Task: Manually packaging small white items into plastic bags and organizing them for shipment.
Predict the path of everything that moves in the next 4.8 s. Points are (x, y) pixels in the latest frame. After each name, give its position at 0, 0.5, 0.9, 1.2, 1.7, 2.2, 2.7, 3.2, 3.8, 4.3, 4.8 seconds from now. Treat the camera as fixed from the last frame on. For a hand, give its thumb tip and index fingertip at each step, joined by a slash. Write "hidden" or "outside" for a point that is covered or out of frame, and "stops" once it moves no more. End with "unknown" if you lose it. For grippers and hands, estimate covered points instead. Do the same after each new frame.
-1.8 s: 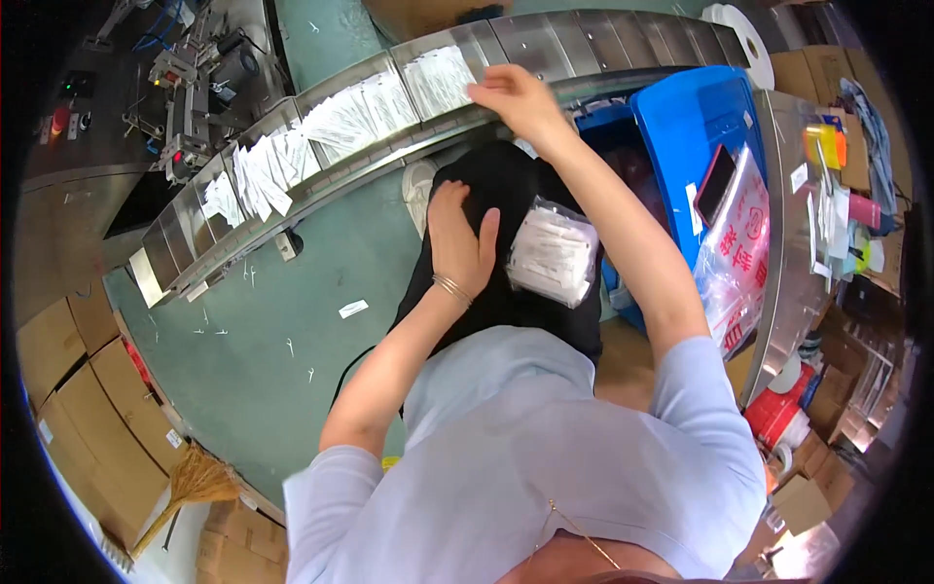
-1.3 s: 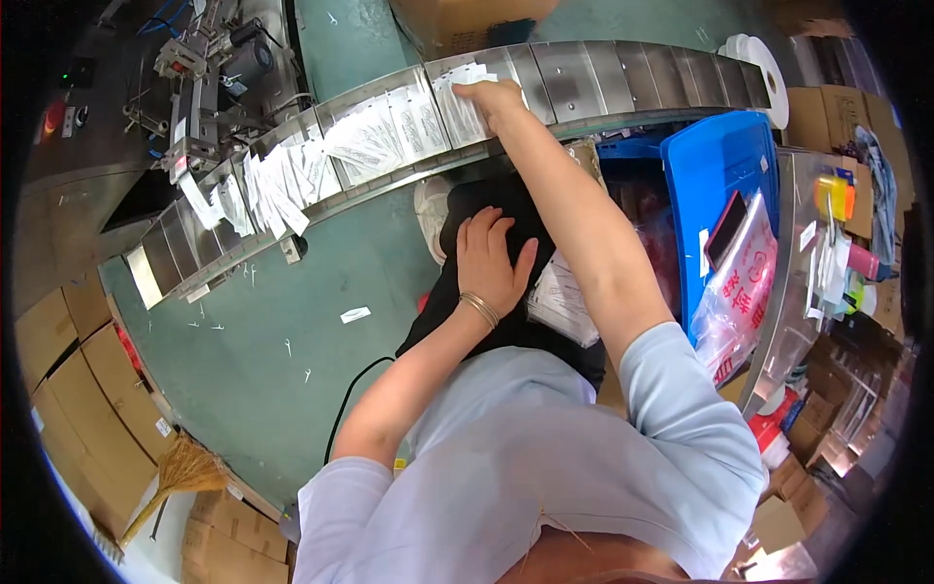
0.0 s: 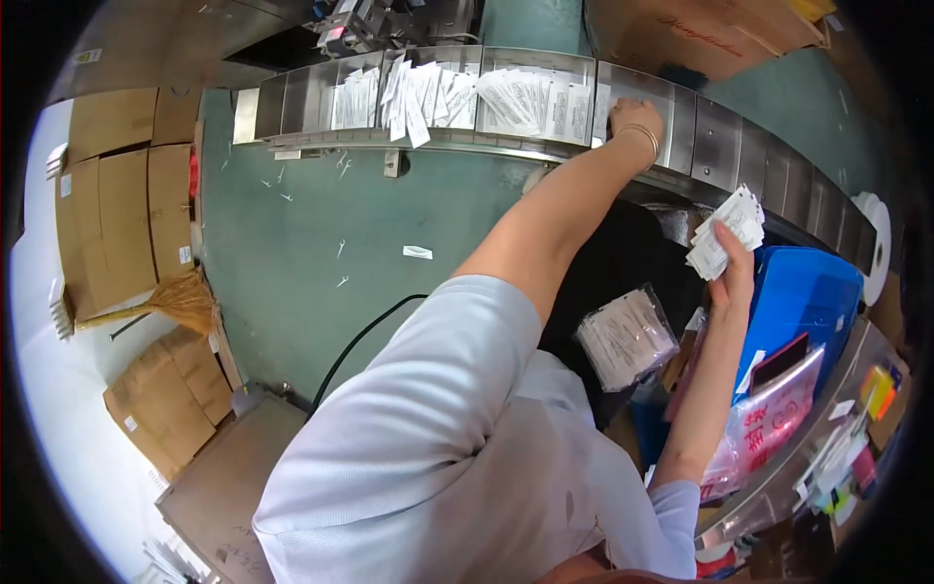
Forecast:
stack of white paper packets: (727, 232) (716, 232) (711, 229) (715, 237) (706, 285) (696, 286) (709, 367) (633, 377) (628, 340) (624, 371) (625, 339)
clear plastic bag of white packets: (626, 339) (626, 339) (626, 339) (626, 339) (626, 339) (626, 339) (626, 339) (639, 320) (628, 326) (624, 324) (618, 326)
single white paper packet: (598, 142) (598, 142) (636, 113) (661, 110) hidden hidden hidden hidden hidden hidden hidden
left hand: (646, 137)/(640, 119) (651, 126)/(639, 95) (629, 123)/(617, 108) (641, 121)/(639, 114) (713, 256)/(706, 253) (725, 281)/(725, 264) (624, 373)/(619, 342) (625, 340)/(622, 340) (621, 351)/(616, 347) (612, 334)/(602, 334) (606, 345)/(597, 344)
right hand: (719, 223)/(727, 201) (706, 225)/(717, 204) (699, 225)/(706, 204) (697, 237)/(709, 214) (675, 271)/(715, 259) (661, 274)/(707, 256) (675, 365)/(705, 348) (649, 371)/(668, 367) (643, 347)/(655, 330) (625, 370)/(641, 360) (624, 350)/(629, 355)

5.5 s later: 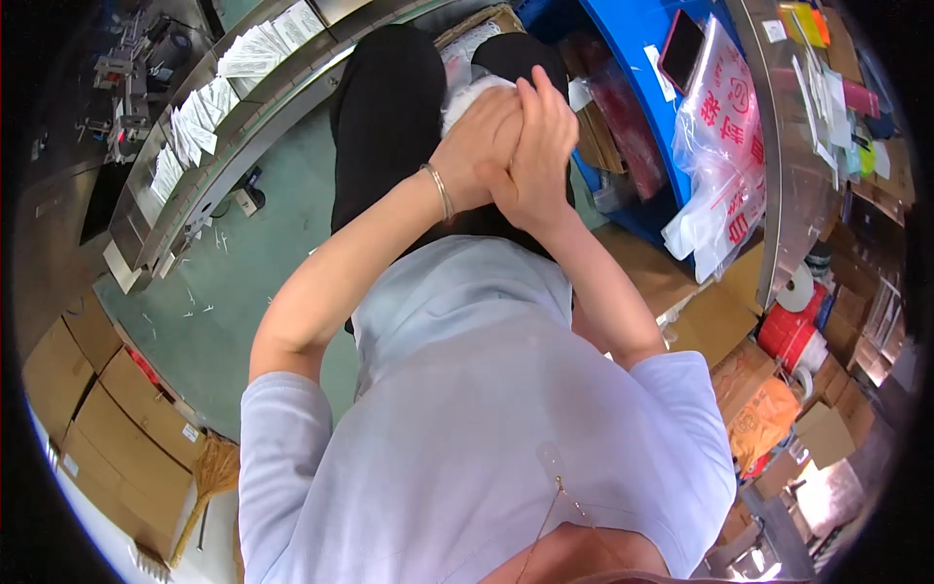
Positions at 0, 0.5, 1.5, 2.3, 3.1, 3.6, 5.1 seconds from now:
clear plastic bag of white packets: (470, 105) (485, 121) (482, 116) (455, 137) (480, 132) (494, 131) (493, 107)
left hand: (520, 164)/(533, 103) (508, 161)/(472, 94) (469, 116)/(469, 104) (455, 91)/(453, 86) (481, 83)/(476, 78) (488, 118)/(473, 85) (473, 133)/(470, 144)
right hand: (481, 139)/(518, 79) (526, 119)/(523, 121) (450, 145)/(452, 134) (456, 132)/(457, 116) (478, 192)/(476, 184) (501, 180)/(506, 174) (505, 162)/(521, 144)

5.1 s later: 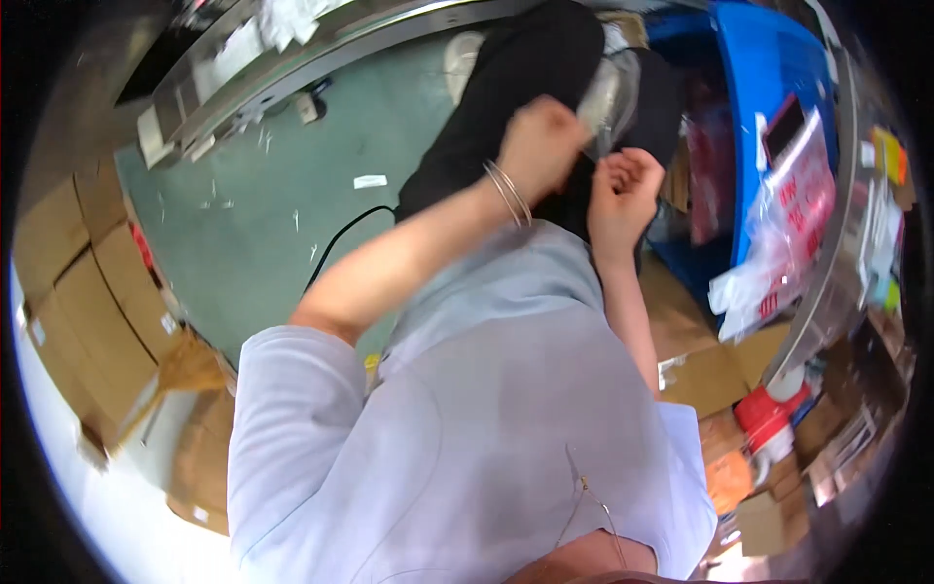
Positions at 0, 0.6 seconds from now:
left hand: (584, 121)/(575, 130) (598, 156)/(615, 163)
right hand: (602, 160)/(624, 150) (599, 146)/(630, 125)

